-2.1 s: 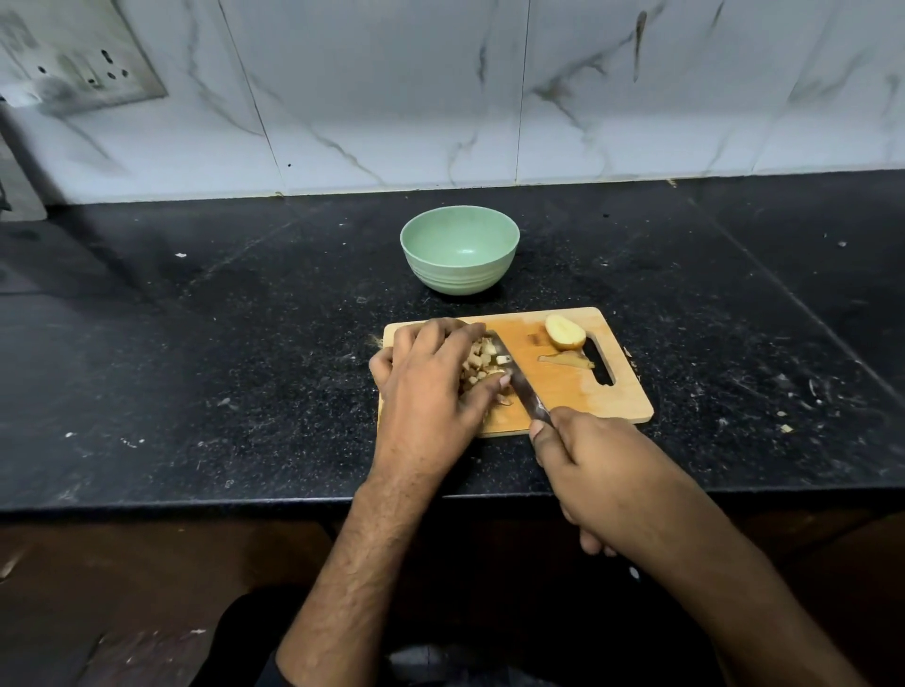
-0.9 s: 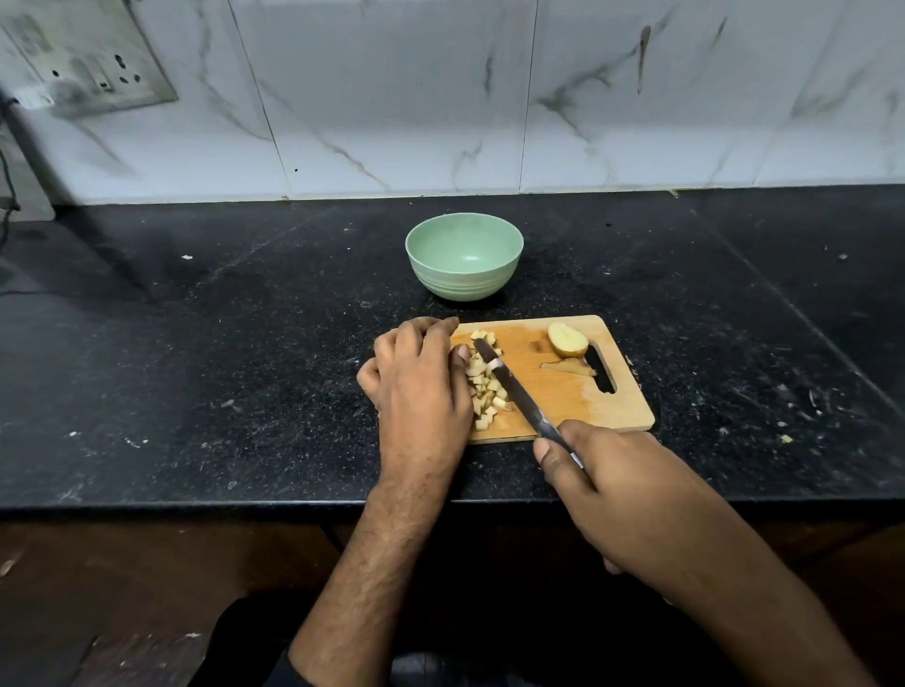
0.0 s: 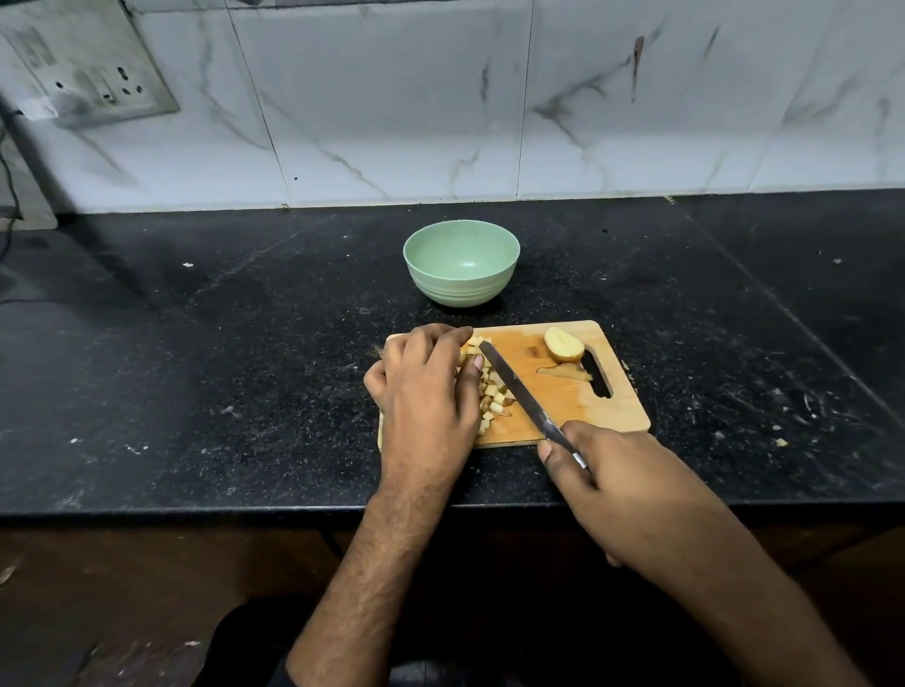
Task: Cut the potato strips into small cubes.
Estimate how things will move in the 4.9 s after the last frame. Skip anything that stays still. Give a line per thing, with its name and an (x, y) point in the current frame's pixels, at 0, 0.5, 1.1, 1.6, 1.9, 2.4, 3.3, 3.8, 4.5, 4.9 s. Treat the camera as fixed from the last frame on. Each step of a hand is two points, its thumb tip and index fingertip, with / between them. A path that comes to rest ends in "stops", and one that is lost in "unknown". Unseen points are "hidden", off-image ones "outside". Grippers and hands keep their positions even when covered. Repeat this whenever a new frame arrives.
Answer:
kitchen knife: (543, 424) (609, 425) (636, 425) (621, 435) (617, 447) (611, 436) (599, 427) (600, 422) stops
thin potato strips: (566, 373) (566, 373) (568, 377) (554, 386) (552, 385) (554, 380) (554, 389) stops
pile of diced potato: (489, 390) (431, 388) stops
left hand: (473, 355)/(467, 330) (561, 379)/(549, 339) (554, 370)/(555, 357) (535, 373)/(545, 368) (538, 361)/(552, 355) (574, 381)/(547, 355) (559, 377)/(547, 359) (560, 378)/(550, 364) stops
right hand: (539, 432)/(548, 458) (600, 431)/(621, 467) (628, 433)/(637, 459) (615, 443)/(624, 468) (613, 457)/(639, 497) (607, 447)/(626, 482) (599, 432)/(609, 459) (600, 426)/(606, 446) (601, 422)/(601, 435) (595, 416)/(594, 429)

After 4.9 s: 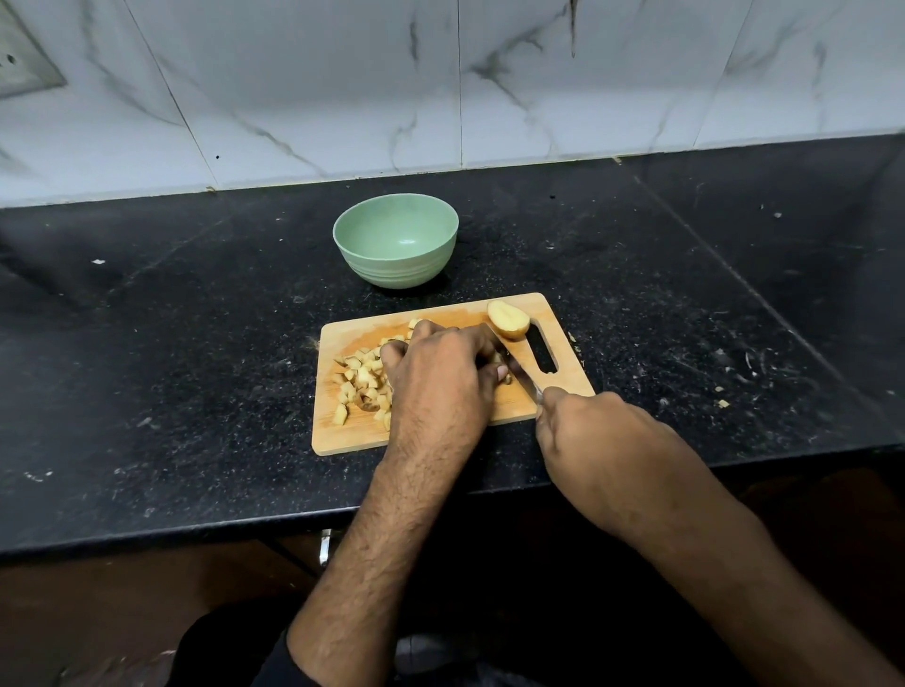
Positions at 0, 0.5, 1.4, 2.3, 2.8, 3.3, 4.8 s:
kitchen knife: (537, 397) (526, 386) (579, 410) (544, 416) (521, 404) (558, 448) (517, 412)
left hand: (505, 352)/(494, 347) (499, 355)/(490, 348) (501, 366)/(476, 342) (494, 373)/(481, 357) (491, 370)/(483, 355) (492, 376)/(482, 370) (474, 369)/(479, 366)
right hand: (535, 396)/(537, 408) (525, 390)/(528, 405) (585, 422)/(608, 461) (547, 416)/(551, 432) (530, 408)/(528, 408) (569, 462)/(581, 488) (516, 414)/(519, 425)

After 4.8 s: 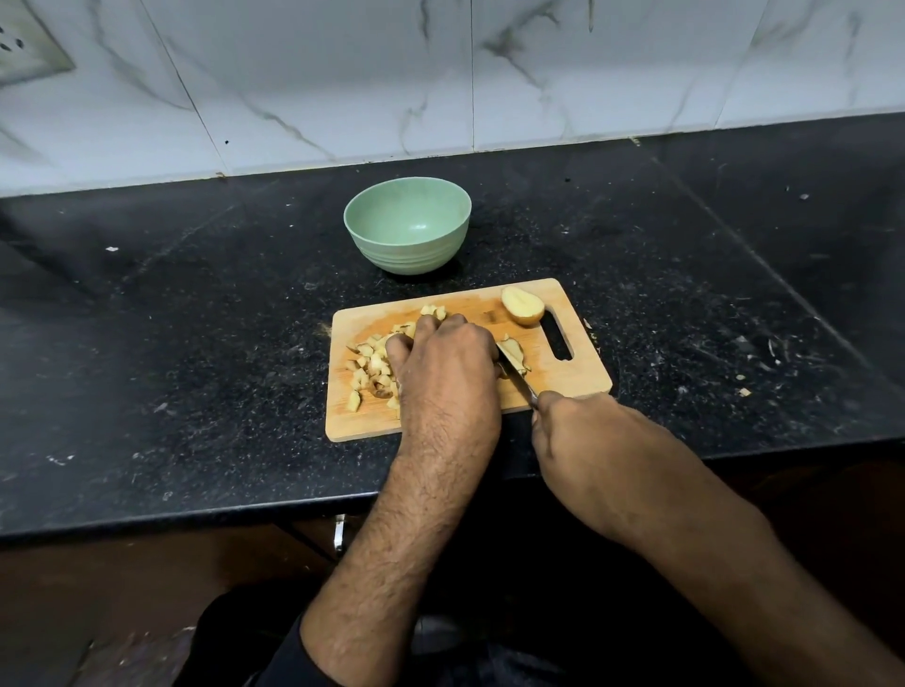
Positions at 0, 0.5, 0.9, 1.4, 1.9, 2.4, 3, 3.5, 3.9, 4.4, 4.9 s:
kitchen knife: (532, 399) (574, 439) (585, 415) (581, 421) (563, 405) (552, 396) (537, 394) (555, 404) (538, 403) (552, 422) (544, 404)
left hand: (488, 355)/(493, 352) (497, 356)/(491, 354) (505, 359)/(516, 340) (513, 361)/(502, 342) (518, 353)/(500, 336) (513, 342)/(487, 330) (497, 341)/(498, 331) (500, 349)/(489, 330) (490, 347)/(490, 335) (491, 345)/(487, 339) (484, 349)/(477, 340)
right hand: (531, 401)/(533, 413) (582, 455)/(595, 489) (593, 425)/(627, 473) (589, 427)/(618, 474) (562, 406)/(573, 438) (549, 399)/(556, 416) (537, 394)/(535, 396) (559, 411)/(569, 439) (539, 407)/(545, 419) (560, 432)/(563, 458) (546, 407)/(559, 437)

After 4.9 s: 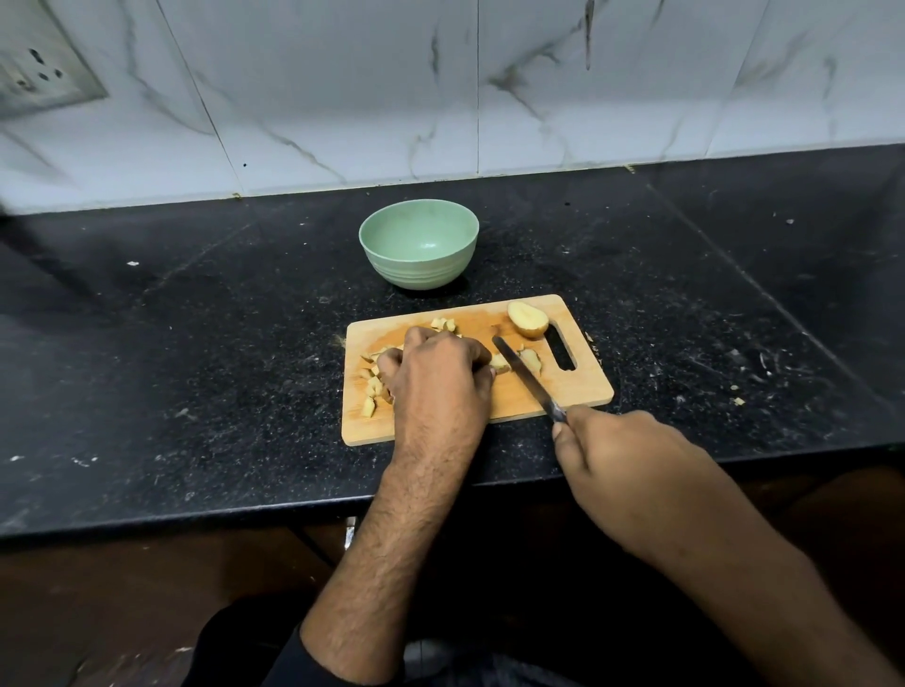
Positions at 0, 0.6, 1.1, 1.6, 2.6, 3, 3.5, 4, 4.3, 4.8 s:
kitchen knife: (552, 408) (542, 407) (551, 404) (530, 396) (549, 406) (519, 403) (556, 392) (598, 398) (586, 412) (570, 405)
pile of diced potato: (379, 380) (379, 380) (379, 380) (379, 380) (379, 380) (463, 373) (431, 372) (396, 372) stops
left hand: (492, 358)/(486, 350) (488, 357)/(492, 351) (488, 357)/(486, 349) (485, 355)/(489, 351) (500, 341)/(494, 336) (455, 325)/(459, 313) (477, 326)/(472, 321) (558, 357)/(537, 322) (546, 356)/(532, 327) (521, 361)/(508, 328)
right hand: (553, 410)/(565, 439) (547, 410)/(548, 429) (555, 410)/(569, 439) (531, 397)/(531, 410) (549, 412)/(555, 440) (515, 409)/(532, 432) (553, 404)/(567, 430) (603, 410)/(627, 447) (593, 424)/(619, 457) (575, 411)/(589, 446)

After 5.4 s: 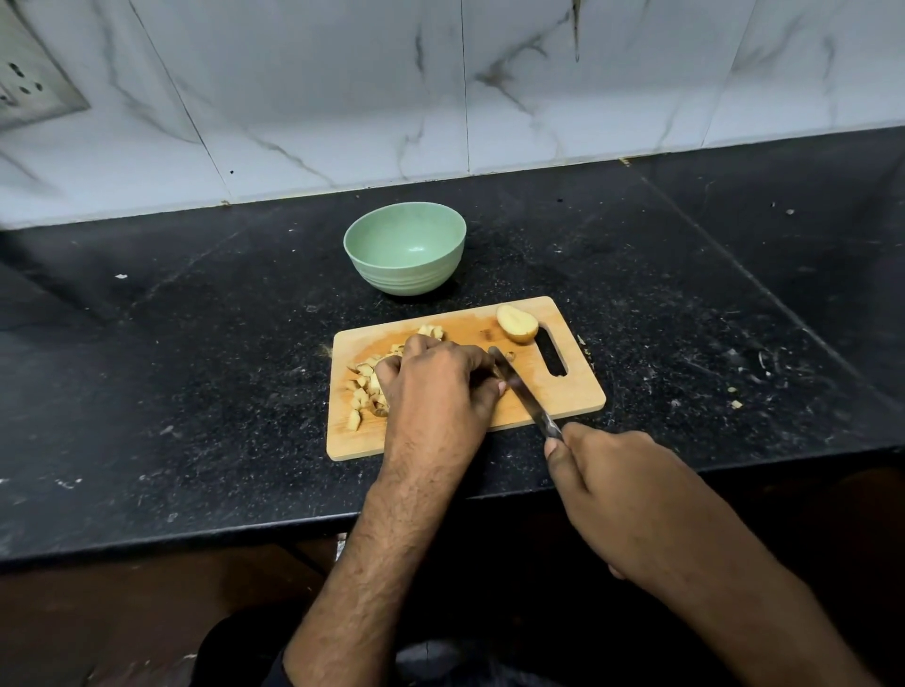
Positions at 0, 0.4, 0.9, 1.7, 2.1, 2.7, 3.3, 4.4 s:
kitchen knife: (546, 424) (551, 425) (555, 421) (557, 431) (563, 421) (537, 419) (556, 441) (559, 421)
left hand: (506, 372)/(496, 355) (506, 368)/(495, 355) (491, 369)/(497, 356) (495, 368)/(491, 364) (497, 369)/(489, 367) (484, 368)/(487, 367) (488, 366)/(483, 364) (506, 366)/(496, 360)
right hand: (549, 423)/(572, 466) (553, 428)/(575, 467) (568, 423)/(578, 442) (570, 434)/(583, 469) (573, 430)/(595, 463) (550, 428)/(545, 427) (569, 454)/(571, 474) (561, 423)/(585, 460)

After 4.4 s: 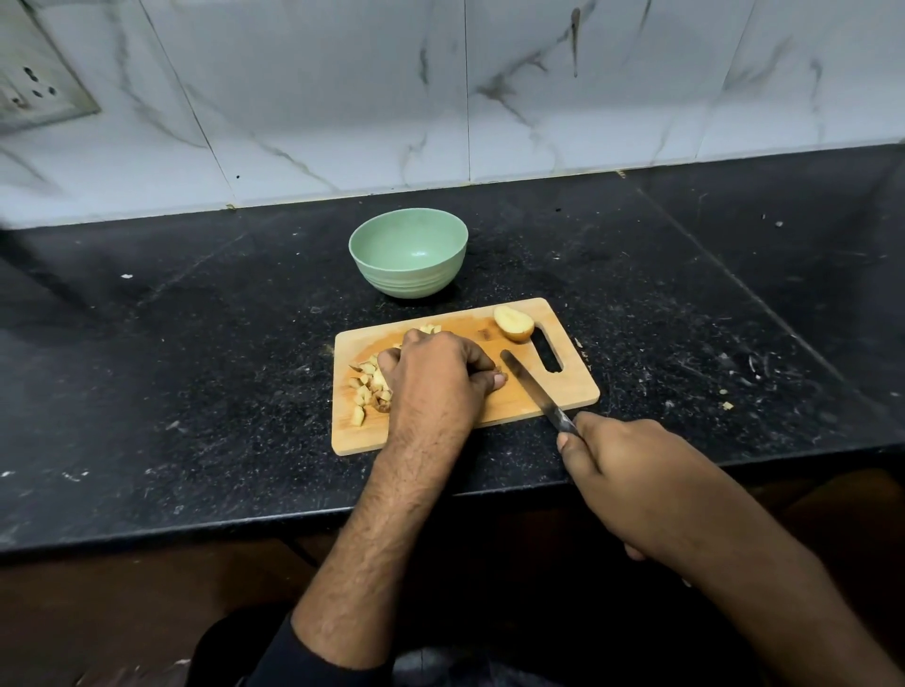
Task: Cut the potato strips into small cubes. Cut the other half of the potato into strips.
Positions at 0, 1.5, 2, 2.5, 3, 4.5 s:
kitchen knife: (557, 418) (542, 422) (525, 427) (556, 421) (561, 410) (547, 359)
left hand: (506, 366)/(496, 361) (489, 372)/(482, 362) (483, 369)/(478, 365) (492, 363)/(488, 341) (461, 352)/(460, 350) (509, 335)/(488, 288)
right hand: (559, 420)/(582, 455) (545, 426)/(561, 459) (543, 447)/(540, 453) (562, 433)/(582, 470) (561, 414)/(566, 440) (531, 362)/(554, 389)

